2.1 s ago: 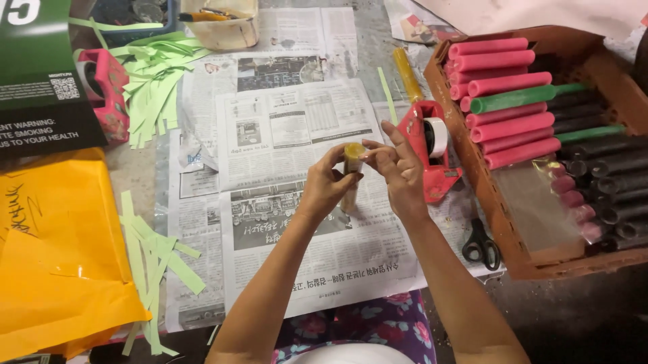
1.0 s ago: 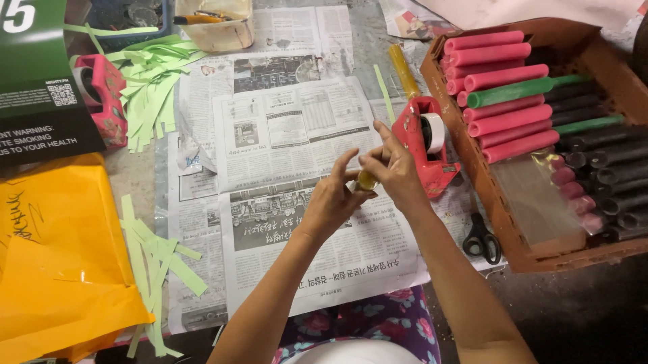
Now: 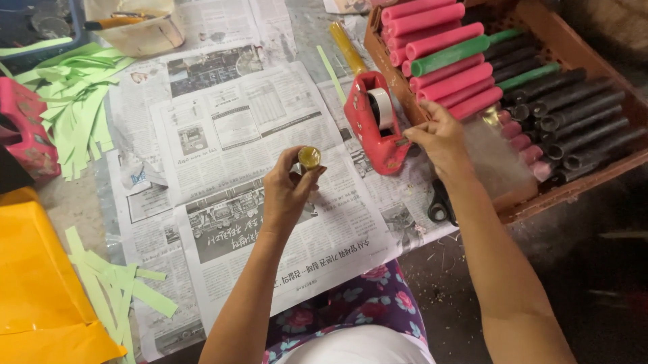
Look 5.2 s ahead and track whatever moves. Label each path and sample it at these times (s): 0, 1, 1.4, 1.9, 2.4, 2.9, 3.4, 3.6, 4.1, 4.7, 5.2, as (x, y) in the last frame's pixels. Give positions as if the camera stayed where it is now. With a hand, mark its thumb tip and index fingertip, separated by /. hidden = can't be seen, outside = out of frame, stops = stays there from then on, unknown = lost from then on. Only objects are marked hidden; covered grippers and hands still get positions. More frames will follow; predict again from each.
yellow wrapped candle: (308, 172) (313, 170) (311, 161) (318, 171) (320, 173) (321, 162) (314, 54) (323, 39) (336, 53) (341, 59) (341, 59)
left hand: (324, 171)/(307, 152) (329, 166)/(310, 144) (325, 159)/(307, 134) (339, 173)/(328, 150) (324, 181)/(318, 153) (320, 162)/(309, 145) (296, 178)/(270, 153) (296, 178)/(273, 153) stops
right hand: (405, 135)/(422, 101) (346, 152)/(352, 116) (333, 141)/(337, 109) (319, 152)/(337, 102) (313, 149)/(306, 133) (310, 191)/(313, 168) (307, 61)/(323, 37) (325, 46)/(328, 26) (348, 63)/(329, 30) (467, 49)/(464, 37) (488, 103)/(482, 94)

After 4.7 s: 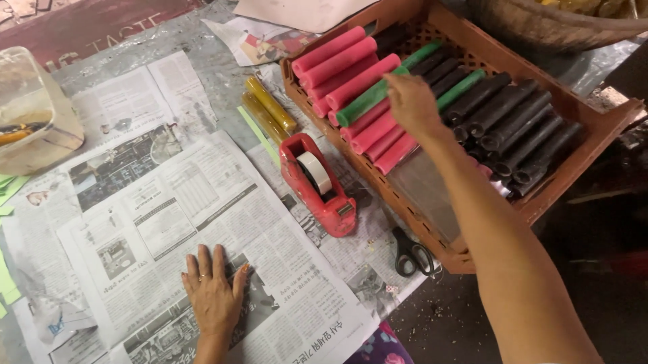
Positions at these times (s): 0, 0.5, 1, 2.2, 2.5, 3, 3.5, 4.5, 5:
pink candle: (379, 129) (379, 129) (379, 129) (379, 129) (379, 129) (379, 129) (379, 129) (390, 127) (430, 137)
left hand: (245, 268)/(217, 246) (244, 267)/(218, 246) (242, 283)/(230, 261) (280, 348)/(267, 327) (284, 346)/(266, 327) (284, 348)/(266, 327) (285, 348)/(268, 327) (283, 346)/(265, 324) (280, 346)/(264, 325)
right hand: (387, 89)/(381, 75) (424, 139)/(416, 127) (487, 200)/(481, 184) (488, 193)/(479, 178) (485, 195)/(479, 179) (488, 195)/(481, 178) (444, 157)/(440, 145) (400, 141)/(378, 122) (433, 140)/(437, 127)

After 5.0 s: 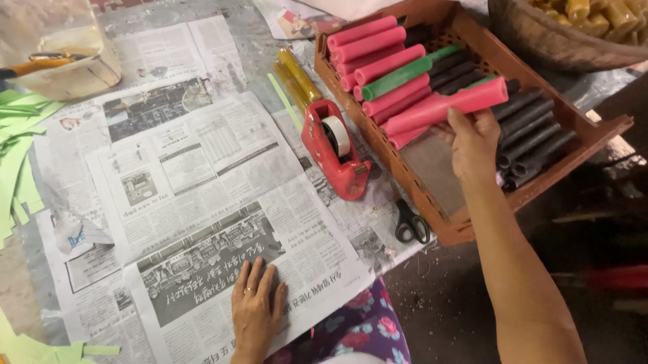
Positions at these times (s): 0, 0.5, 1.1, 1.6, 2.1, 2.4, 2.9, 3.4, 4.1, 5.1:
pink candle: (449, 108) (327, 227) (287, 262) (290, 261) (288, 263) (286, 264) (286, 264) (286, 264) (286, 264) (302, 255)
clear plastic wrapping sheet: hidden hidden hidden hidden (443, 170) (443, 174) (438, 170) (441, 168) (347, 162) (257, 266)
left hand: (284, 285)/(271, 265) (308, 262)/(305, 226) (280, 286)/(266, 259) (278, 292)/(259, 263) (273, 297)/(253, 271) (266, 299)/(247, 275) (268, 294)/(251, 269) (262, 299)/(248, 275) (281, 252)/(272, 228) (269, 266)/(251, 241)
right hand: (451, 110)/(456, 102) (337, 211)/(344, 192) (452, 181)/(461, 168) (449, 176)/(454, 168) (476, 160)/(461, 148) (440, 170)/(449, 148) (454, 152)/(458, 167) (444, 154)/(446, 179) (366, 185)/(346, 169) (325, 255)/(307, 241)

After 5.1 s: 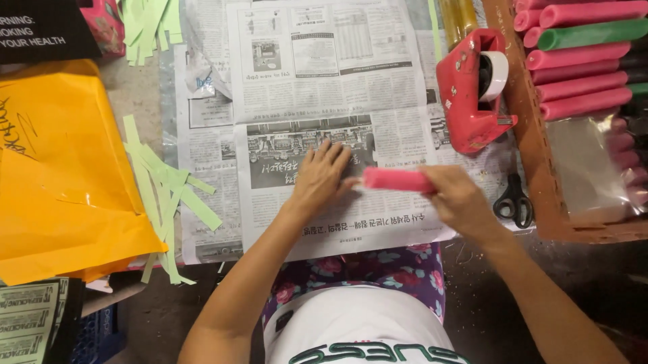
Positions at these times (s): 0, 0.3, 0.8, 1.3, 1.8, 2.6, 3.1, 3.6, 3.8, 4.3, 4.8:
pink candle: (407, 181) (445, 163) (390, 152) (351, 171) (346, 175) (349, 179) (352, 177) (358, 171) stops
clear plastic wrapping sheet: (346, 177) (350, 200) (357, 195) (350, 181) (344, 179) (345, 180) (349, 175) (357, 170) stops
left hand: (357, 182)/(350, 151) (363, 247)/(359, 204) (352, 187)/(356, 182) (352, 190)/(352, 197) (344, 193)/(348, 195) (344, 193)/(346, 197) (342, 188)/(343, 197) (342, 182)/(340, 185) (347, 182)/(346, 172) (351, 180)/(352, 173) (352, 178)/(350, 170)
right hand: (422, 192)/(415, 171) (447, 188)/(455, 158) (403, 175)/(399, 146) (370, 187)/(358, 164) (365, 187)/(354, 167) (367, 189)/(354, 174) (366, 187)/(367, 178) (383, 180)/(374, 163) (380, 173)/(375, 163) (519, 116)/(538, 93) (516, 113)/(539, 81)

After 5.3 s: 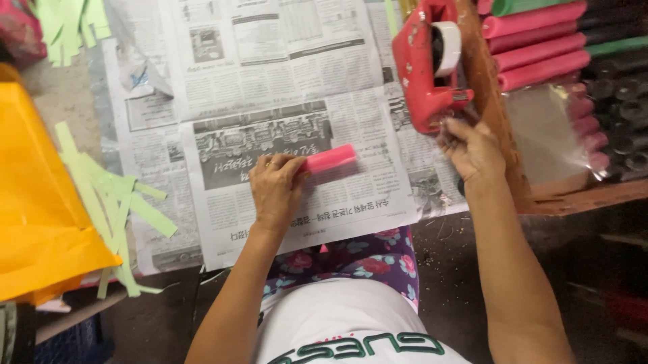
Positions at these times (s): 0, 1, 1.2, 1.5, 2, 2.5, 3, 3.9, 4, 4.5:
pink candle: (315, 163) (311, 158) (307, 159) (309, 158) (307, 160) (307, 165) (311, 162) (322, 155) (324, 155) (325, 147)
clear plastic wrapping sheet: (315, 162) (311, 158) (307, 159) (309, 158) (307, 160) (307, 163) (311, 162) (322, 155) (324, 155) (325, 147)
left hand: (307, 173)/(305, 163) (302, 165)/(305, 156) (301, 165)/(304, 156) (303, 166)/(302, 157) (302, 163)/(301, 158) (307, 151)/(299, 131) (306, 164)/(309, 140) (311, 168)/(318, 151) (312, 167)/(318, 151) (309, 163)/(316, 147)
right hand: (448, 122)/(456, 110) (312, 164)/(332, 122) (314, 162)/(337, 119) (311, 167)/(301, 152) (316, 169)/(305, 151) (315, 171)/(307, 160) (316, 168)/(314, 159) (328, 160)/(326, 145) (332, 158)/(329, 141) (465, 93)/(488, 64)

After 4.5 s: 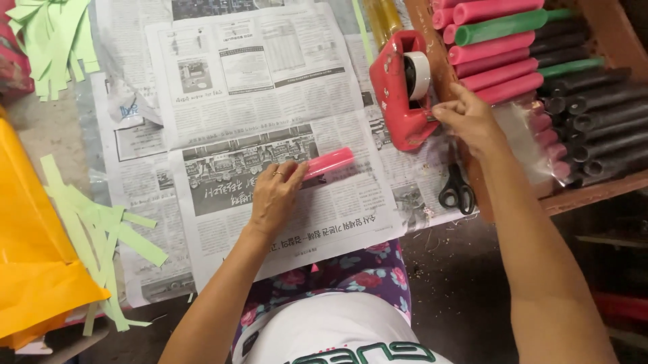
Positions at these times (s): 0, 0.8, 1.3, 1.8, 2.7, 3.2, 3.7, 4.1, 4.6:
pink candle: (313, 167) (313, 164) (307, 168) (308, 166) (305, 164) (311, 161) (314, 164) (316, 163) (300, 145)
clear plastic wrapping sheet: (313, 167) (313, 164) (307, 168) (308, 166) (305, 164) (311, 161) (314, 164) (316, 163) (300, 145)
left hand: (298, 182)/(304, 167) (299, 179)/(303, 165) (298, 187)/(305, 175) (296, 185)/(302, 175) (293, 182)/(300, 171) (287, 187)/(309, 158) (293, 186)/(307, 161) (318, 168)/(315, 155) (309, 152)/(296, 128)
right hand: (438, 113)/(456, 86) (414, 155)/(427, 140) (316, 163)/(333, 133) (311, 166)/(335, 137) (310, 171)/(328, 136) (345, 163)/(354, 129) (438, 108)/(455, 85) (434, 102)/(454, 70) (420, 144)/(436, 128)

